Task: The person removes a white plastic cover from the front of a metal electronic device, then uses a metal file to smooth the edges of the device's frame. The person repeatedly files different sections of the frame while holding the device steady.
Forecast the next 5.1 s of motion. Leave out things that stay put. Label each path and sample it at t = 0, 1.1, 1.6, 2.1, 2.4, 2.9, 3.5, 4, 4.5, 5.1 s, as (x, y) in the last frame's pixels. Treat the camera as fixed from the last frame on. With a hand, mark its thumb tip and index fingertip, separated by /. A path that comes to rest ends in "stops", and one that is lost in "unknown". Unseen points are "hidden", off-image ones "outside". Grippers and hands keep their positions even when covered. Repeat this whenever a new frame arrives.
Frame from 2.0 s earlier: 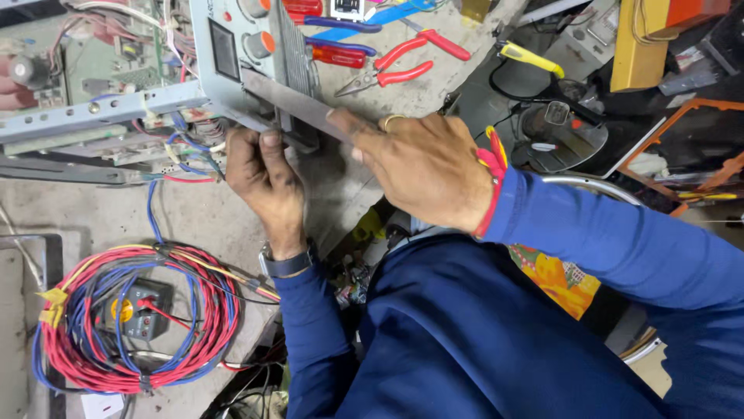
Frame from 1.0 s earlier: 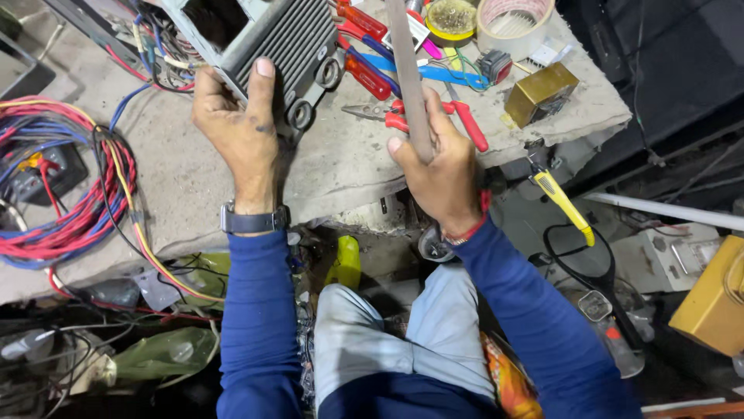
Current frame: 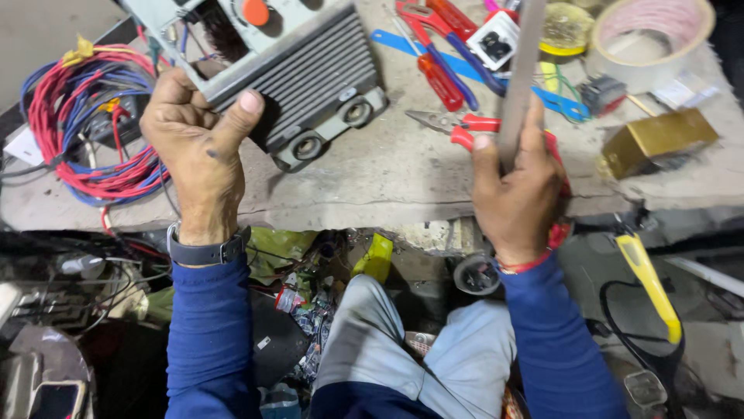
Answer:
flat metal file: (520, 87) (533, 78) (503, 89) (448, 100) (481, 117) (481, 117) (481, 117) (481, 117) hidden hidden
white plastic switch cover: (495, 42) (495, 42) (495, 42) (495, 42) (522, 17) outside (205, 34) (187, 40) (181, 37) (187, 28)
open grey metal welding machine: (273, 58) (299, 48) outside stops
left hand: (259, 91)/(229, 72) (228, 66)/(204, 29) (202, 73)/(164, 65) unknown
right hand: (484, 142)/(531, 98) (473, 139)/(512, 100) (468, 146)/(492, 102) (463, 76)/(486, 61) (497, 19)/(552, 23) (455, 8)/outside (234, 69)/outside (224, 77)/outside (229, 73)/outside (229, 76)/outside

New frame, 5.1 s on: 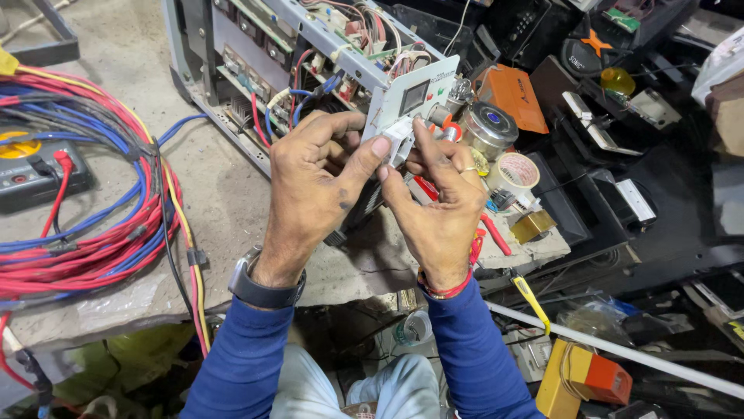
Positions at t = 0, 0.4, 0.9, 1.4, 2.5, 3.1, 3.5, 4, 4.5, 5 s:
white plastic switch cover: (399, 142) (397, 148) (385, 146) (379, 145) (377, 141) (403, 136) (398, 136) (393, 139) (374, 141) (392, 143)
left hand: (378, 146)/(366, 126) (380, 152)/(373, 128) (356, 147)/(357, 122) (336, 148)/(339, 112) (329, 141)/(337, 123) (321, 202)/(306, 171) (313, 211)/(298, 176) (315, 215)/(300, 176) (320, 221)/(310, 184) (313, 220)/(300, 179)
right hand: (382, 175)/(419, 122) (378, 180)/(418, 132) (375, 176)/(408, 137) (366, 175)/(395, 134) (367, 171)/(400, 128) (384, 156)/(409, 118) (377, 157)/(404, 122) (370, 161)/(402, 122) (356, 162)/(389, 117) (368, 165)/(402, 122)

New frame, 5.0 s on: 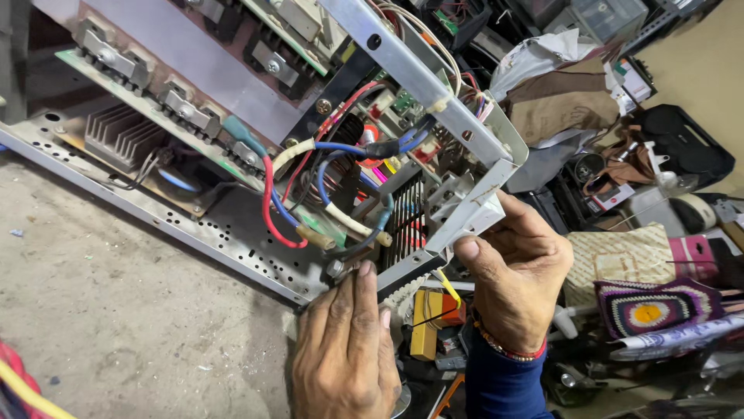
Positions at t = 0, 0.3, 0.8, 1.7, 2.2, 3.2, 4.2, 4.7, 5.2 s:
white plastic switch cover: (482, 215) (480, 225) (479, 220) (461, 225) (456, 217) (500, 224) (472, 217) (463, 215) (467, 208)
left hand: (383, 312)/(363, 264) (373, 312)/(351, 262) (376, 305)/(343, 257) (383, 314)/(359, 267) (378, 312)/(353, 277) (365, 313)/(337, 273) (400, 327)/(390, 287) (389, 331)/(373, 288) (389, 332)/(373, 291)
right hand: (464, 242)/(485, 190) (460, 246)/(483, 196) (458, 240)/(480, 195) (443, 246)/(463, 201) (440, 252)/(476, 204) (485, 257)/(508, 214) (465, 254)/(483, 200) (468, 242)/(476, 195) (464, 236)/(476, 190)

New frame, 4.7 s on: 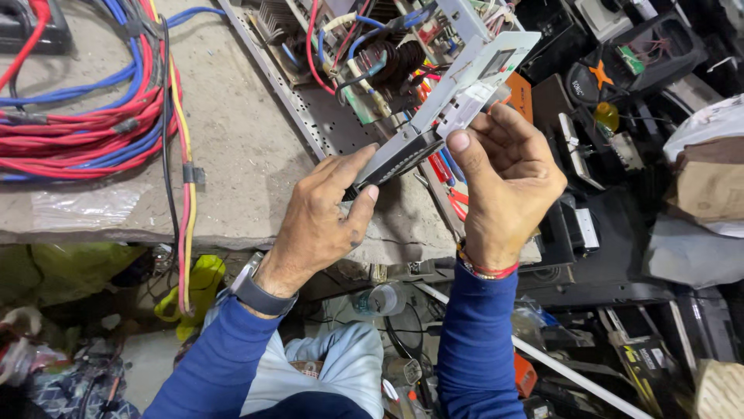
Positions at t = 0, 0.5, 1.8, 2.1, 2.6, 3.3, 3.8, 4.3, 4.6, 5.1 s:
flat metal file: (442, 207) (442, 207) (442, 207) (442, 207) (442, 207) (442, 207) (442, 207) (442, 207) (442, 207) (471, 207)
white plastic switch cover: (465, 109) (477, 105) (455, 118) (451, 127) (451, 132) (456, 125) (492, 167) (505, 175) (473, 148) (473, 148)
left hand: (372, 189)/(370, 143) (371, 187)/(368, 143) (385, 195)/(382, 145) (385, 199)/(385, 148) (378, 198)/(381, 147) (374, 193)/(378, 143) (374, 194)/(385, 151) (380, 195)/(377, 156) (382, 193)/(374, 158) (408, 184)/(396, 153)
right hand: (458, 132)/(490, 101) (457, 127)/(491, 96) (440, 136)/(495, 108) (439, 143)/(496, 112) (436, 143)/(493, 114) (436, 137)/(489, 110) (494, 188)/(533, 166) (507, 191)/(528, 180) (474, 190)/(496, 185) (475, 224)/(470, 219)

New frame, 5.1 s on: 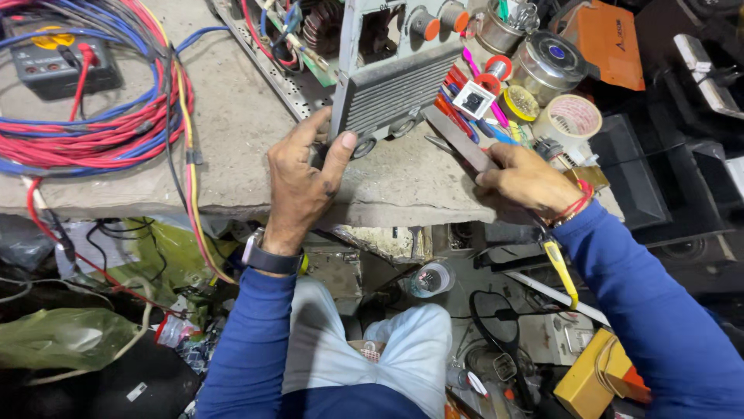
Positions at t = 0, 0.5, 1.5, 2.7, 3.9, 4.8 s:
flat metal file: (479, 161) (577, 194) outside outside outside outside
open grey metal welding machine: (343, 52) (343, 52) (348, 11) (343, 42) (352, 59) (368, 36)
left hand: (353, 134)/(338, 107) (361, 132)/(335, 85) (397, 46)/(390, 3) (380, 81)/(356, 78) (388, 122)/(360, 111) (393, 108)/(359, 92)
right hand: (484, 179)/(483, 175) (691, 273)/(633, 256) outside outside outside outside

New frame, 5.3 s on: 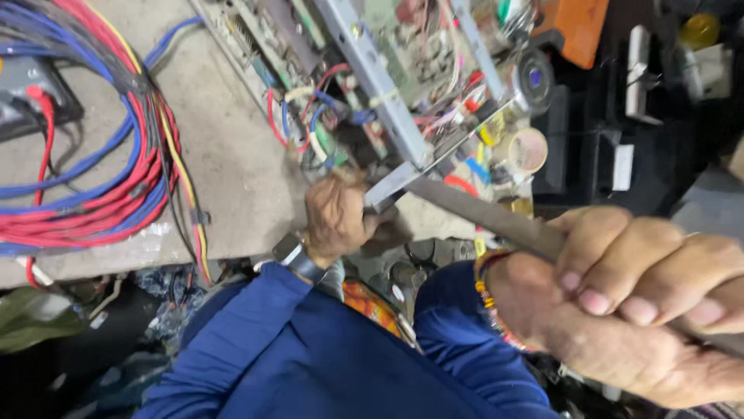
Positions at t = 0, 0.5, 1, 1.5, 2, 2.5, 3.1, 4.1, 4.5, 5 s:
flat metal file: (535, 236) (535, 210) (553, 210) (557, 207) (535, 233) (556, 235) (528, 228) (555, 213) (476, 186) (514, 210)
open grey metal welding machine: (355, 76) (356, 68) (378, 55) (366, 65) (337, 98) (355, 77) (341, 74) (365, 60) (337, 64) (336, 79)
right hand: outside/(691, 293) outside/(634, 244) (719, 307)/(613, 242) outside/(683, 266) outside/(650, 252) (729, 307)/(640, 256) outside/(680, 269) outside/(680, 266) outside/(641, 249) outside/(680, 238)

